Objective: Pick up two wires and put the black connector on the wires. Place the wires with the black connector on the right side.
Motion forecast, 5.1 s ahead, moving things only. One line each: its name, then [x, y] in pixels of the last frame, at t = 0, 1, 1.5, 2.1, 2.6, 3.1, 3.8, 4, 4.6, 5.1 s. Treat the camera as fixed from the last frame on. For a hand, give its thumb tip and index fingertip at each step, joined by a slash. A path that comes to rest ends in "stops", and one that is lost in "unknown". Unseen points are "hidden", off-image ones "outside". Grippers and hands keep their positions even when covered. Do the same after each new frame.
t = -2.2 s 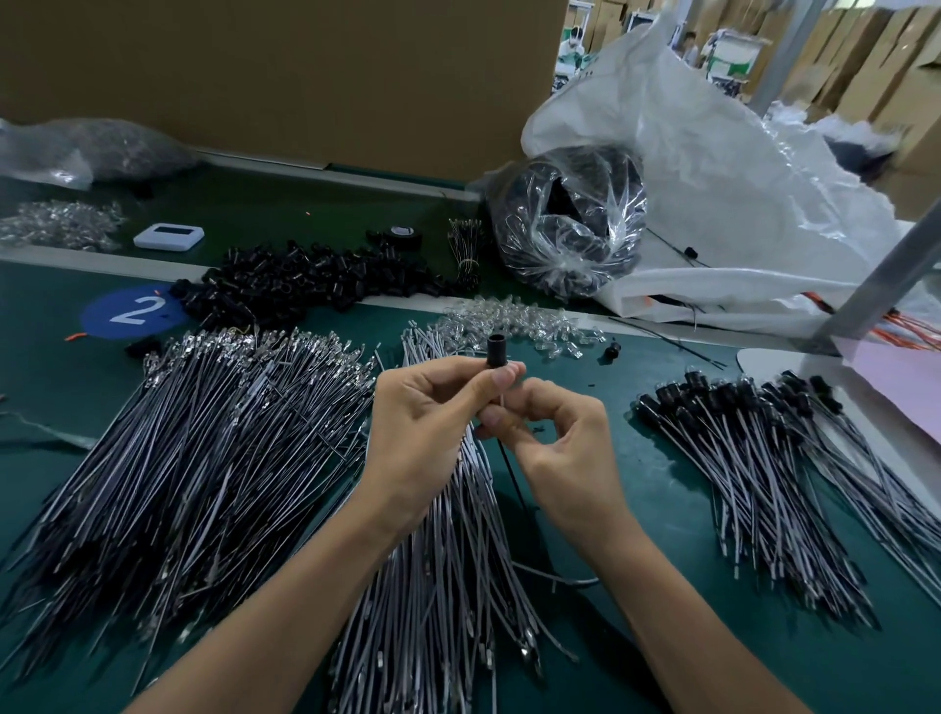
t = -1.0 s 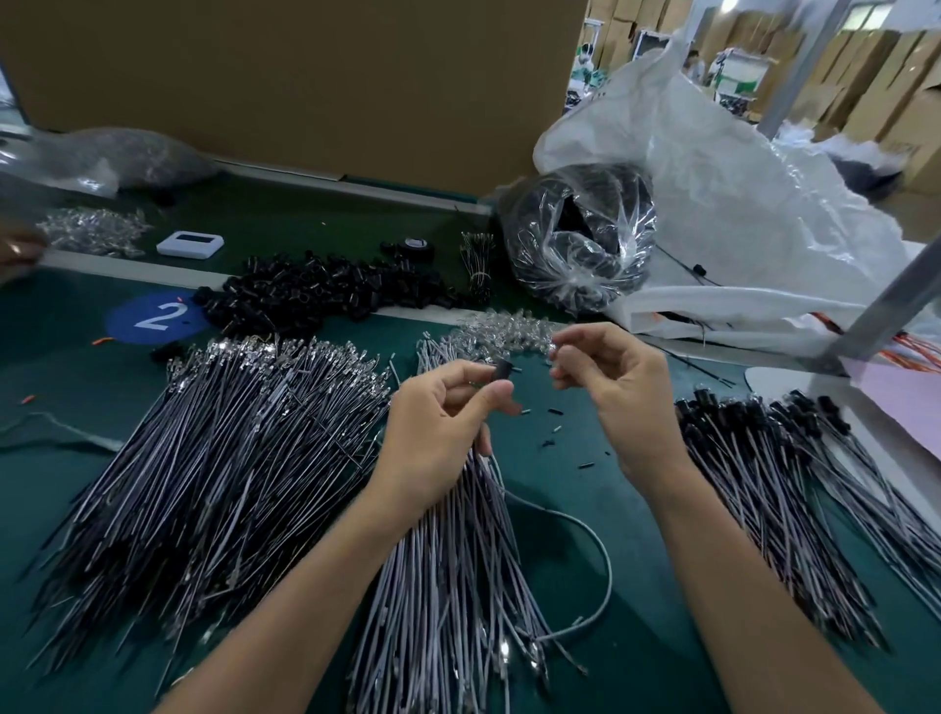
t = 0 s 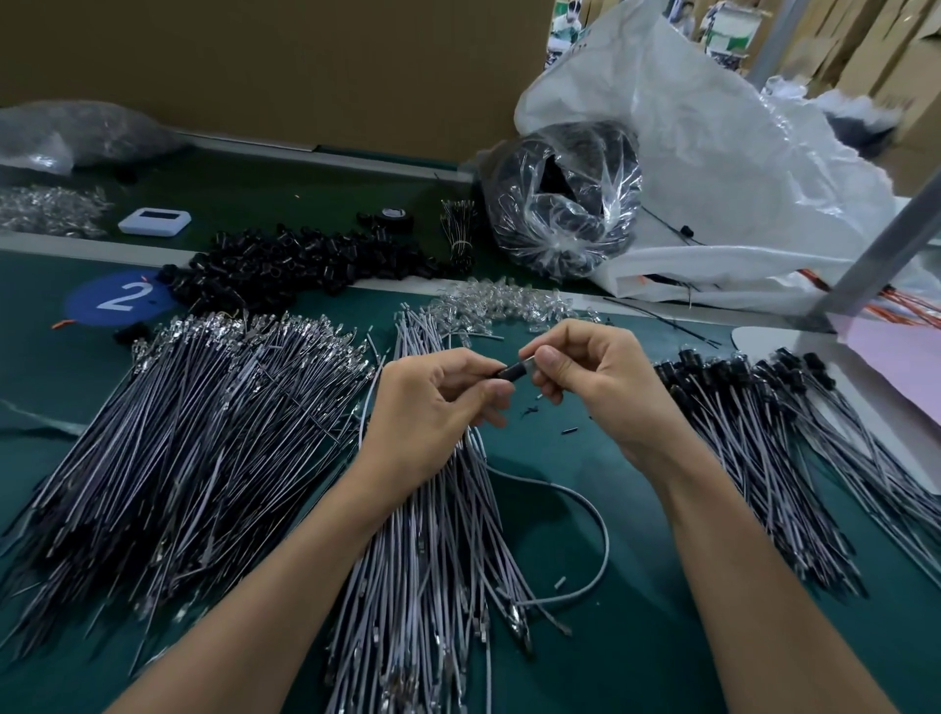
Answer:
wire pair with black connector: [509, 374] [506, 353] [677, 364] [835, 374] hidden hidden hidden hidden hidden hidden
long gray wire: hidden hidden hidden hidden [472, 418] [491, 360] [660, 284] [650, 286] [523, 346] [505, 361]
short black wire: hidden hidden hidden hidden hidden hidden hidden [279, 335] [467, 347] [454, 361]
small clear plastic insert: [528, 361] [514, 338] hidden hidden hidden hidden hidden hidden hidden hidden
left hand: [507, 386]/[513, 374] [509, 372]/[505, 348] [535, 390]/[569, 380] [471, 336]/[503, 342] [386, 297]/[429, 319] [363, 301]/[400, 318] [301, 351]/[302, 355] [319, 310]/[313, 312] [407, 296]/[419, 285] [402, 307]/[411, 303]
right hand: [531, 353]/[520, 358] [511, 335]/[498, 336] unknown

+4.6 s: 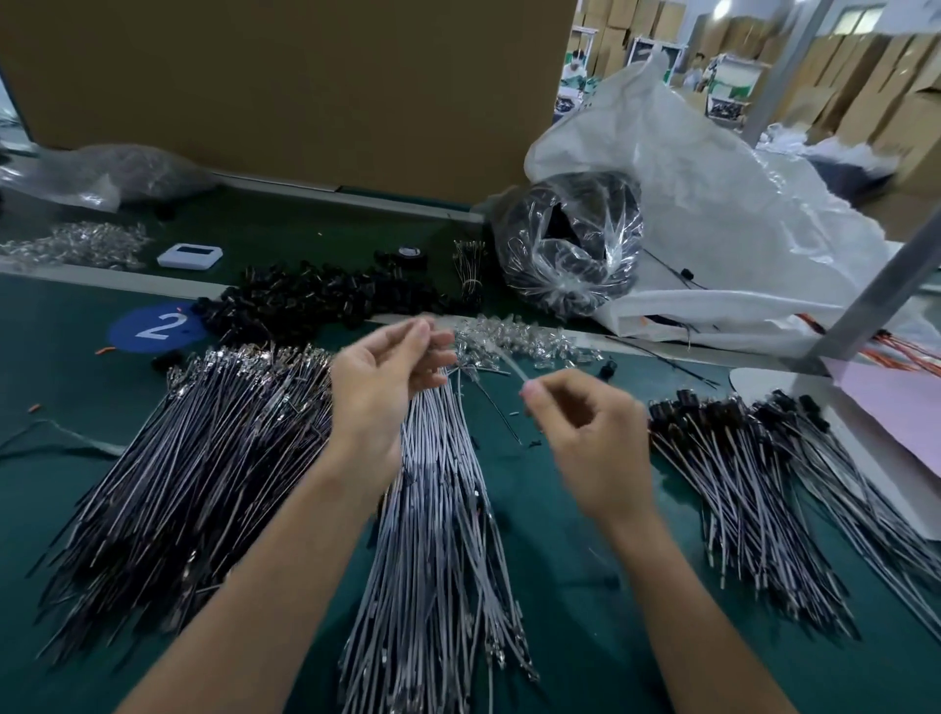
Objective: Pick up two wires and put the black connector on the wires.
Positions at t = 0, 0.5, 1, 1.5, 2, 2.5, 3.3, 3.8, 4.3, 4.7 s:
long gray wire: [529, 384] [513, 397] [509, 425] [487, 425] [531, 406] [520, 407] stops
short black wire: [478, 384] [465, 396] [441, 396] [469, 401] [517, 388] [506, 393] [504, 399] [511, 391] stops
black connector: hidden hidden hidden hidden hidden [392, 287] [432, 355] [440, 363] [450, 369] [451, 366]
left hand: [424, 336]/[435, 326] [419, 346]/[427, 342] [394, 335]/[398, 334] [454, 352]/[463, 349] [388, 321]/[393, 313] [387, 306]/[394, 293] [439, 361]/[444, 353] [447, 377]/[451, 360] [457, 382]/[462, 362] [457, 379]/[462, 359]
right hand: [528, 383]/[522, 402] [516, 400]/[513, 406] [511, 426]/[508, 435] [475, 417]/[464, 412] [520, 397]/[512, 398] [509, 399]/[500, 398] [505, 399]/[506, 412] stops

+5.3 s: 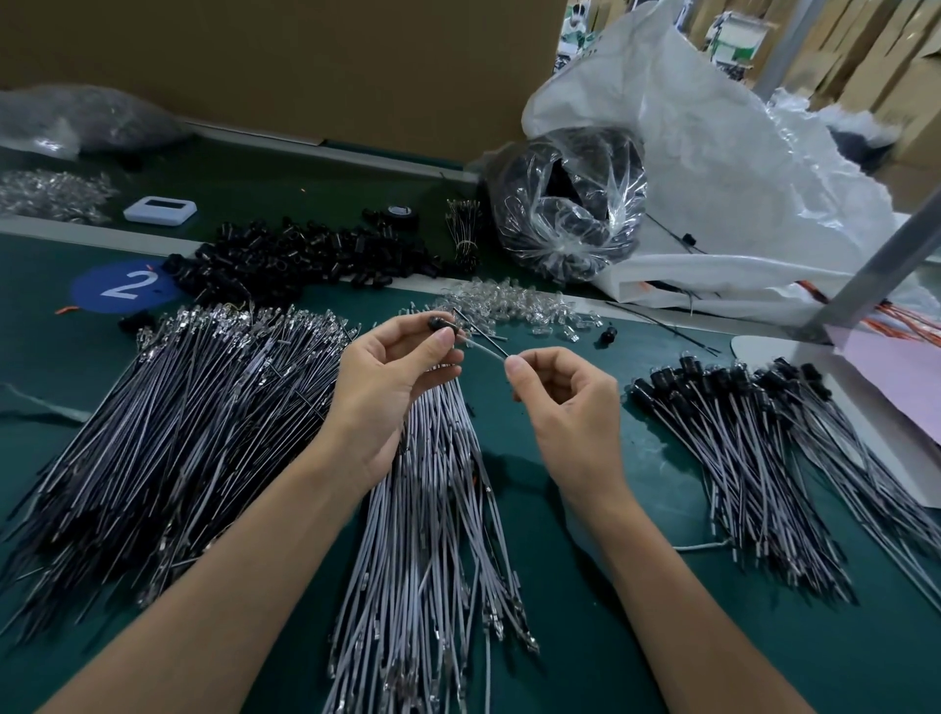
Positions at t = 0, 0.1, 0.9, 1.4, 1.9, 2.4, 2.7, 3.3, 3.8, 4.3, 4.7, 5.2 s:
long gray wire: [515, 367] [518, 363] [515, 367] [513, 375] [513, 378] [510, 376] [510, 375] [514, 372] [518, 366] [516, 368] [516, 369] [527, 390]
short black wire: [507, 355] [512, 353] [508, 357] [533, 345] [517, 367] [511, 367] [510, 367] [514, 366] [509, 358] [507, 359] [506, 361] [514, 372]
black connector: [443, 325] [439, 323] [466, 343] [463, 346] [431, 330] [430, 328] [430, 329] [436, 329] [452, 328] [463, 338] [466, 340] [492, 363]
left hand: [450, 338]/[453, 323] [450, 336]/[452, 322] [480, 352]/[476, 343] [451, 333]/[462, 329] [415, 317]/[425, 319] [413, 316]/[423, 319] [415, 314]/[424, 318] [420, 317]/[431, 320] [443, 335]/[441, 322] [456, 347]/[459, 331] [460, 348]/[460, 331] [492, 370]/[490, 348]
right hand: [506, 356]/[507, 369] [511, 355]/[512, 368] [510, 358]/[508, 370] [532, 347]/[532, 359] [514, 368]/[516, 370] [511, 370]/[513, 371] [510, 368]/[513, 373] [513, 366]/[515, 373] [517, 363]/[519, 369] [514, 364]/[515, 370] [516, 360]/[512, 382] [507, 369]/[506, 368]

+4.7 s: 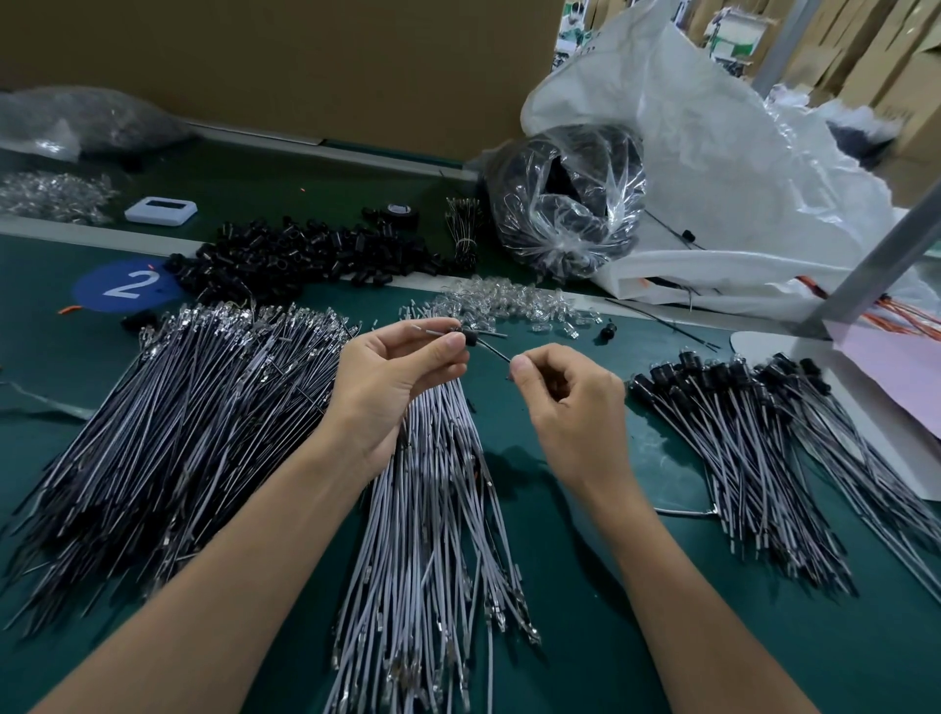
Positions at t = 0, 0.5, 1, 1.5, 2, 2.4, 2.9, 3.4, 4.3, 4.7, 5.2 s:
long gray wire: [516, 365] [527, 386] [525, 395] [523, 394] [499, 357] [503, 357] [508, 352] [399, 299] [456, 538] [451, 533] [444, 523]
short black wire: [506, 358] [514, 369] [513, 374] [511, 376] [441, 325] [444, 321] [448, 312] [496, 312] [543, 454] [525, 434] [514, 432]
black connector: [466, 337] [492, 360] [493, 364] [496, 369] [513, 362] [520, 362] [527, 361] [564, 346] [503, 352] [487, 349] [498, 338]
left hand: [460, 345]/[460, 328] [492, 366]/[490, 345] [493, 371]/[492, 348] [485, 355]/[493, 354] [354, 276]/[360, 277] [359, 274]/[369, 279] [421, 314]/[421, 300] [273, 260]/[277, 259] [496, 362]/[499, 346] [491, 346]/[496, 332] [498, 345]/[500, 329]
right hand: [515, 357]/[512, 378] [507, 365]/[506, 364] [502, 373]/[505, 368] [490, 380]/[497, 363] [512, 372]/[517, 361] [519, 374]/[524, 360] [524, 371]/[528, 359] [557, 356]/[564, 342] [500, 377]/[495, 331] [484, 374]/[487, 340] [487, 369]/[481, 379]

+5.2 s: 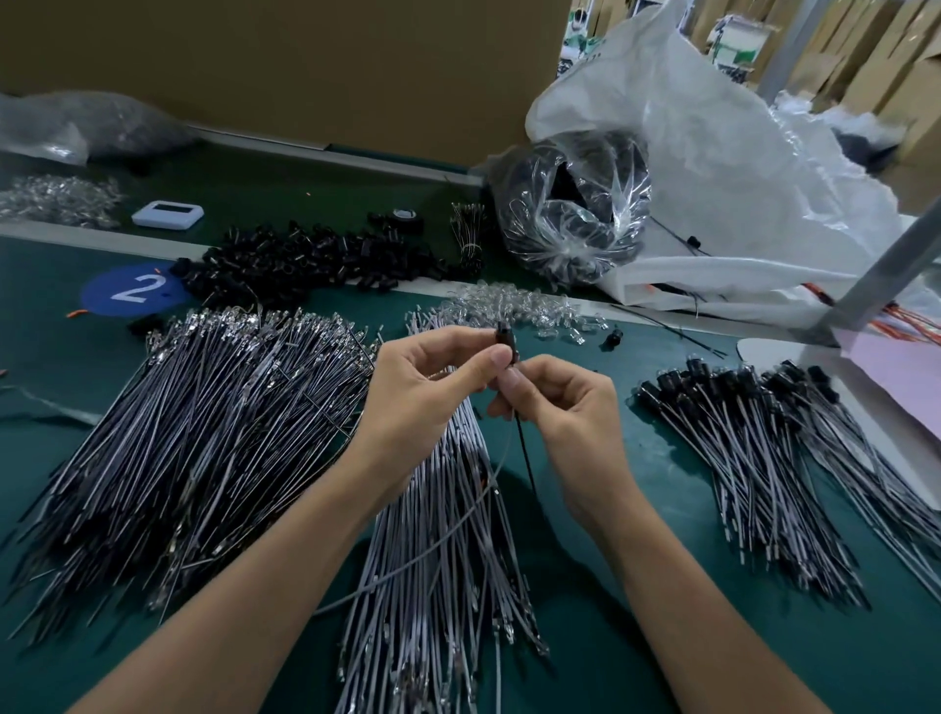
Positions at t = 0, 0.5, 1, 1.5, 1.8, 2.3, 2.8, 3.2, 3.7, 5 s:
short black wire: [522, 439] [520, 451] [527, 449] [526, 451] [532, 450] [536, 450] [535, 449] [539, 454] [532, 454] [509, 445]
black connector: [506, 345] [488, 356] [478, 365] [483, 361] [488, 360] [494, 360] [496, 366] [490, 369] [490, 371] [477, 339]
left hand: [507, 351]/[508, 335] [468, 319]/[490, 326] [480, 333]/[478, 330] [477, 330]/[482, 317] [474, 337]/[481, 327] [490, 347]/[493, 335] [498, 350]/[499, 337] [497, 355]/[497, 352] [505, 353]/[500, 345] [508, 360]/[514, 347]
right hand: [495, 375]/[488, 385] [484, 383]/[483, 392] [477, 392]/[477, 388] [491, 392]/[493, 394] [498, 391]/[505, 392] [506, 394]/[515, 385] [496, 395]/[505, 390] [491, 391]/[498, 380] [489, 389]/[481, 379] [468, 393]/[467, 399]

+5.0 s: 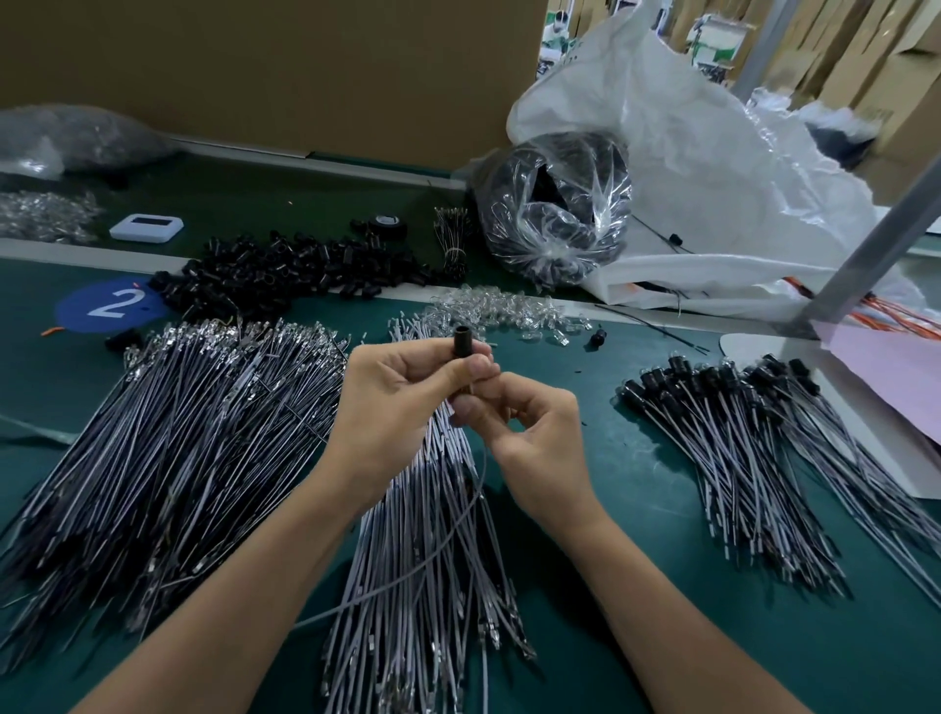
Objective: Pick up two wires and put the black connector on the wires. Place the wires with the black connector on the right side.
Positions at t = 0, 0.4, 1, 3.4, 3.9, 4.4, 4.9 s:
long gray wire: [445, 542] [408, 575] [411, 583] hidden [907, 528] hidden hidden
short black wire: [491, 449] [382, 427] hidden hidden hidden hidden hidden
black connector: [463, 343] [405, 321] [457, 338] hidden [803, 371] hidden hidden
small clear plastic insert: hidden [534, 324] [525, 345] hidden hidden hidden hidden
bundle of long wires with black connectors: [826, 445] [826, 445] [826, 445] [826, 445] [826, 445] [838, 452] [853, 460]
left hand: [487, 365]/[494, 351] [404, 319]/[413, 318] [451, 349]/[441, 343] [414, 308]/[482, 323] [359, 288]/[424, 313] [308, 274]/[384, 299] [327, 282]/[399, 310]
right hand: [450, 399]/[449, 405] [562, 352]/[535, 318] [527, 349]/[525, 344] unknown

